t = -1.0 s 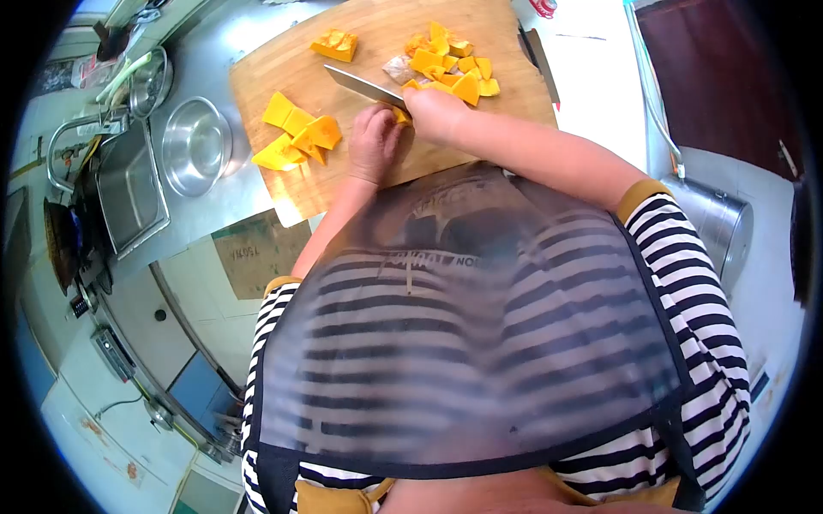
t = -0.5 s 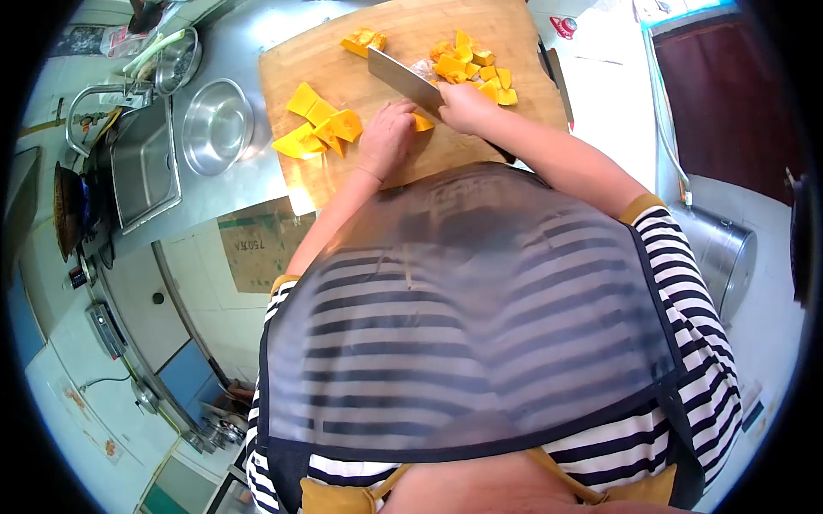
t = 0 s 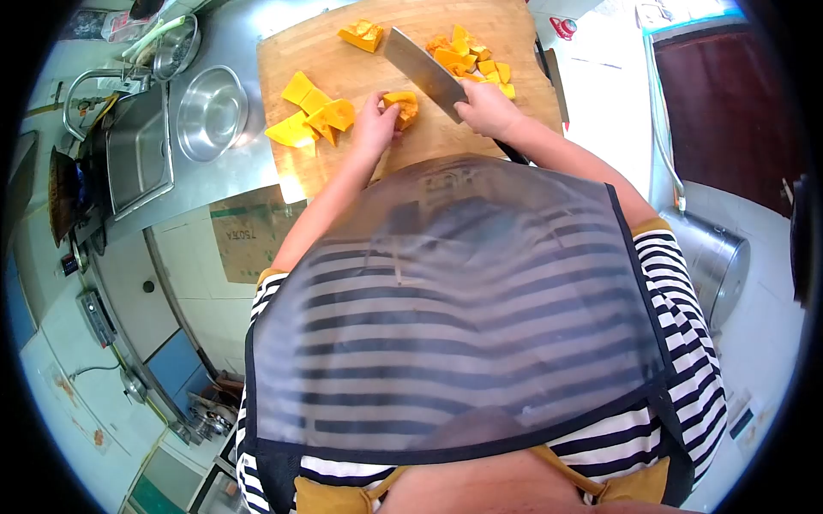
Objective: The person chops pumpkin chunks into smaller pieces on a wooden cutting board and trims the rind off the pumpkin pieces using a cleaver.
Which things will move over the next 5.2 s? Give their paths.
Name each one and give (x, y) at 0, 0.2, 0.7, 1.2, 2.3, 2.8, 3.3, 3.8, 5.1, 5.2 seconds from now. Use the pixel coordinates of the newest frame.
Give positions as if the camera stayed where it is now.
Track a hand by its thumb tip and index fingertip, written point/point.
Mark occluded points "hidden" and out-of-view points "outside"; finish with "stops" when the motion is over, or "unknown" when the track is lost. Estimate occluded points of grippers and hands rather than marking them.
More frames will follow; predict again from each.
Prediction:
steel cleaver: (424, 72) (422, 80) (443, 75) (444, 94) (415, 80) (424, 88) (452, 111) (457, 123) (456, 85) (458, 74)
orange pumpkin chunk: (401, 108) (409, 108) (424, 111) (426, 108) (422, 102) (404, 101) (387, 100) (368, 100) stops
pumpkin wedge with pale rind: hidden hidden hidden hidden (436, 77) (436, 77) (443, 72) (440, 67) (386, 30) (391, 63)
left hand: (398, 105)/(390, 95) (404, 106)/(398, 97) (426, 107)/(413, 102) (424, 108)/(416, 102) (421, 99)/(411, 97) (388, 103)/(384, 91) (422, 86)/(427, 81) (456, 94)/(461, 95) (390, 26)/(374, 20) (388, 56)/(370, 52)
right hand: (459, 105)/(462, 97) (454, 113)/(456, 104) (475, 112)/(477, 101) (481, 129)/(484, 119) (454, 113)/(452, 108) (466, 111)/(463, 103) (508, 107)/(496, 100) (507, 121)/(492, 113) (494, 110)/(495, 106) (491, 100)/(492, 93)

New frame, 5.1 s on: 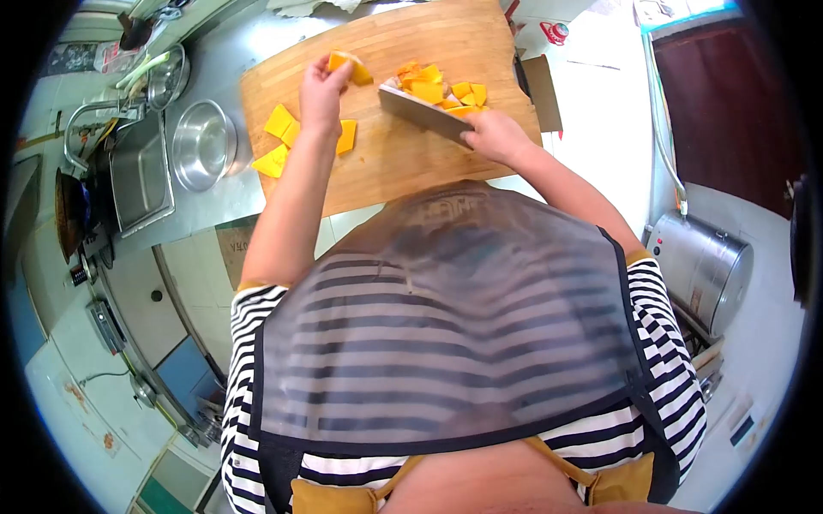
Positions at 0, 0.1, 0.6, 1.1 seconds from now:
pumpkin wedge with pale rind: (350, 67) (359, 98) (395, 125) (402, 127)
left hand: (353, 62)/(341, 55) (355, 92)/(340, 87) (385, 133)/(367, 120) (398, 141)/(404, 128)
right hand: (464, 139)/(467, 133) (462, 129)/(464, 120) (454, 134)/(452, 114) (454, 149)/(448, 132)

